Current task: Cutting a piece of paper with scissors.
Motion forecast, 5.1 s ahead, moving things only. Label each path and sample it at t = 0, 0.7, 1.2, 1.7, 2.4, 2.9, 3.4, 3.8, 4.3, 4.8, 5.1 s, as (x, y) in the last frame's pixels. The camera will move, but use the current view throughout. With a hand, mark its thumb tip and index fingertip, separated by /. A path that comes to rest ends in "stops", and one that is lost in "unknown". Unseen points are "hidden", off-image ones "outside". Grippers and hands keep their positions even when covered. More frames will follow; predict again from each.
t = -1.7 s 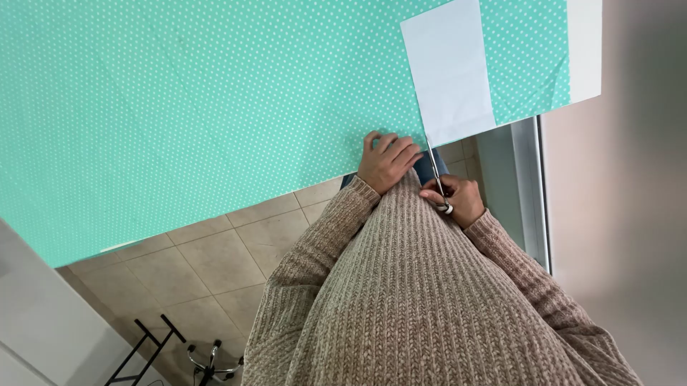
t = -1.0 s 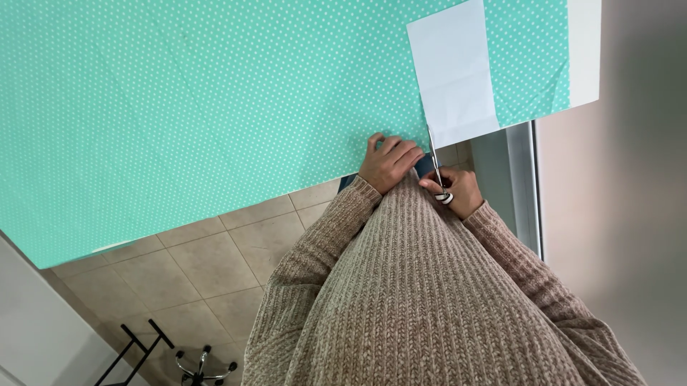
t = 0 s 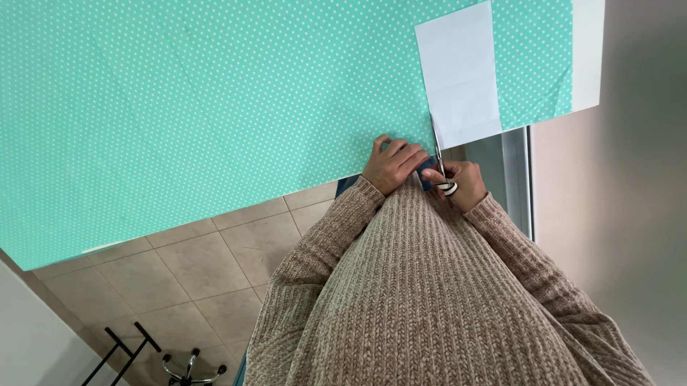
metal scissors with black-and-white handles: (440, 159) (440, 148) (439, 143) (440, 141) (441, 125) (441, 112) (441, 101) (439, 94) (439, 82) (440, 69) (454, 85)
left hand: (427, 153)/(425, 151) (426, 165)/(432, 155) (434, 166)/(438, 143) (434, 166)/(439, 145) (437, 166)/(442, 149) (439, 163)/(444, 147) (440, 162)/(447, 144) (440, 162)/(449, 143) (442, 161)/(453, 141) (444, 158)/(456, 138) (452, 158)/(457, 135)
right hand: (423, 173)/(434, 185) (425, 161)/(437, 180) (423, 156)/(435, 176) (423, 154)/(434, 174) (425, 142)/(435, 158) (422, 129)/(435, 148) (419, 118)/(430, 134) (419, 111)/(430, 127) (419, 102)/(430, 118) (419, 88)/(432, 107) (434, 108)/(443, 118)

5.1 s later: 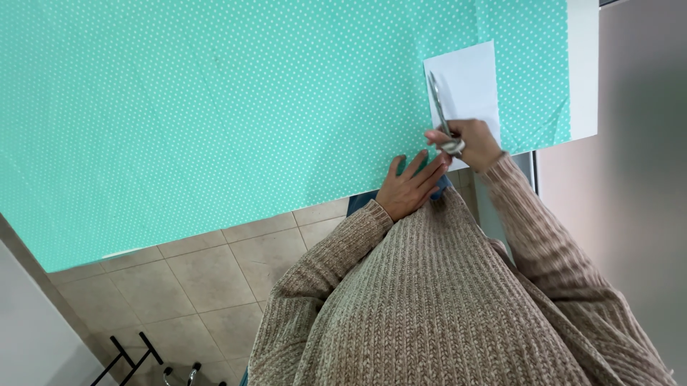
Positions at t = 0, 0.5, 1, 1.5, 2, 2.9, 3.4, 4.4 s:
metal scissors with black-and-white handles: (442, 116) (506, 116) (525, 117) (510, 132) (507, 139) stops
white rectangular sheet of paper: (464, 103) (472, 102) (471, 109) (433, 123) (449, 117) stops
left hand: (441, 183)/(446, 163) (457, 88)/(454, 33) (452, 112)/(437, 94) (412, 113)/(398, 90) (427, 110)/(416, 85) (431, 139)/(427, 109) (438, 140)/(433, 109) (433, 127)/(433, 100)
right hand: (424, 137)/(433, 146) (484, 126)/(484, 127) (500, 127)/(499, 123) (488, 144)/(488, 136) (486, 156)/(485, 144) stops

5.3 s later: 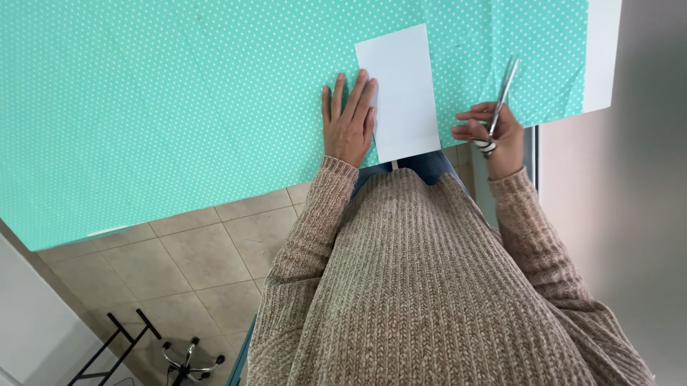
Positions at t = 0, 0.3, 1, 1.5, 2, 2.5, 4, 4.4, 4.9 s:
metal scissors with black-and-white handles: (498, 109) (468, 128) (425, 173) (394, 184) (403, 192) (365, 197) (352, 181) (348, 174) (346, 168)
left hand: (374, 108)/(376, 79) (373, 108)/(374, 79) (372, 133)/(371, 119) (359, 135)/(353, 124) (364, 176)/(359, 175) (332, 155)/(329, 146) (327, 150)/(319, 151) (330, 157)/(325, 151) (333, 159)/(332, 152)
right hand: (474, 120)/(478, 108) (442, 143)/(446, 128) (420, 195)/(419, 176) (385, 207)/(389, 194) (388, 207)/(395, 194) (354, 219)/(359, 207) (340, 197)/(345, 195) (333, 191)/(340, 190) (333, 186)/(339, 188)

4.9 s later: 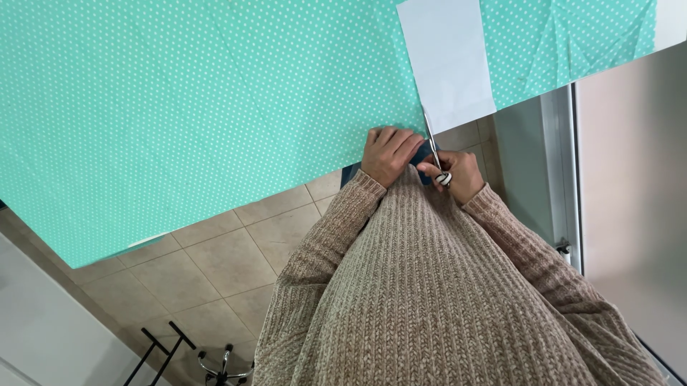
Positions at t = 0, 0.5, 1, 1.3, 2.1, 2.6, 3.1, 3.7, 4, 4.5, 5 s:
metal scissors with black-and-white handles: (434, 149) (436, 145) (438, 140) (438, 133) (440, 132) (437, 124) (438, 118) (439, 109) (439, 102) (438, 93) (437, 83)
left hand: (423, 140)/(422, 132) (425, 139)/(424, 133) (424, 135)/(427, 129) (428, 141)/(426, 135) (424, 136)/(431, 114) (424, 136)/(432, 115) (429, 135)/(422, 130) (429, 137)/(428, 128) (428, 137)/(431, 124) (431, 139)/(433, 125) (434, 137)/(438, 120)
right hand: (420, 168)/(425, 171) (422, 164)/(430, 174) (423, 159)/(434, 170) (424, 150)/(434, 163) (427, 146)/(435, 163) (424, 141)/(432, 155) (422, 134)/(432, 149) (423, 126)/(434, 143) (422, 117)/(433, 137) (420, 108)/(430, 126) (418, 98)/(428, 116)

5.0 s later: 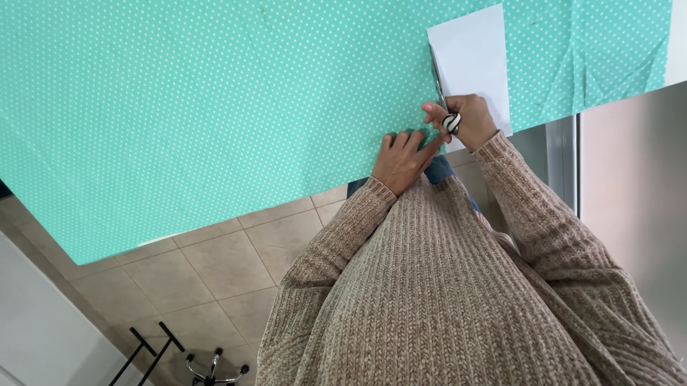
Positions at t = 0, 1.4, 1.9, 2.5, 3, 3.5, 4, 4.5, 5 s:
metal scissors with black-and-white handles: (441, 94) (555, 140) (624, 249) (466, 106) (529, 103) (551, 57) (592, 38) (558, 64) (586, 61)
white rectangular sheet of paper: (471, 76) (471, 76) (471, 76) (471, 76) (471, 76) (509, 29) (567, 10) (513, 36) (516, 41)
left hand: (437, 147)/(442, 130) (504, 200)/(525, 191) (542, 281)/(564, 281) (445, 170)/(455, 158) (443, 132)/(453, 109) (462, 110)/(471, 82) (433, 104)/(433, 87) (457, 83)/(435, 55) (471, 97)/(459, 97)
right hand: (422, 109)/(432, 127) (541, 147)/(536, 149) (610, 247)/(598, 253) (454, 108)/(454, 127) (496, 108)/(519, 103) (511, 65)/(541, 59) (545, 52)/(573, 40) (528, 85)/(544, 77) (553, 70)/(572, 61)

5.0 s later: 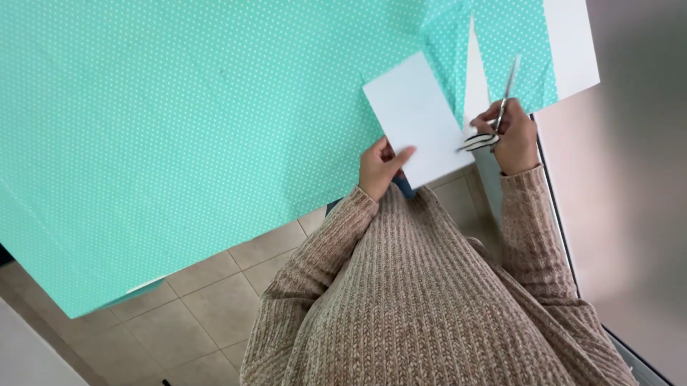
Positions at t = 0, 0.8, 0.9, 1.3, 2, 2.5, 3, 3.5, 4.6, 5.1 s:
metal scissors with black-and-white handles: (501, 113) (531, 91) (530, 94) (501, 124) (534, 105) (500, 108) (488, 121) (477, 127) (457, 140) (458, 139)
white rectangular sheet of paper: (419, 119) (343, 105) (348, 109) (361, 119) (397, 116) (393, 119) (401, 114) (403, 115) stops
left hand: (411, 150)/(403, 149) (340, 150)/(322, 137) (342, 151)/(325, 139) (350, 150)/(327, 133) (391, 143)/(363, 124) (381, 147)/(380, 157) (386, 145)/(383, 153) (388, 146)/(381, 154) (395, 148)/(387, 156) (395, 147)/(388, 155)
right hand: (477, 121)/(491, 114) (518, 101)/(530, 97) (512, 98)/(524, 96) (482, 125)/(490, 117) (533, 86)/(510, 92) (480, 121)/(491, 116) (471, 135)/(479, 127) (461, 142)/(469, 136) (443, 153)/(447, 146) (444, 153)/(448, 145)

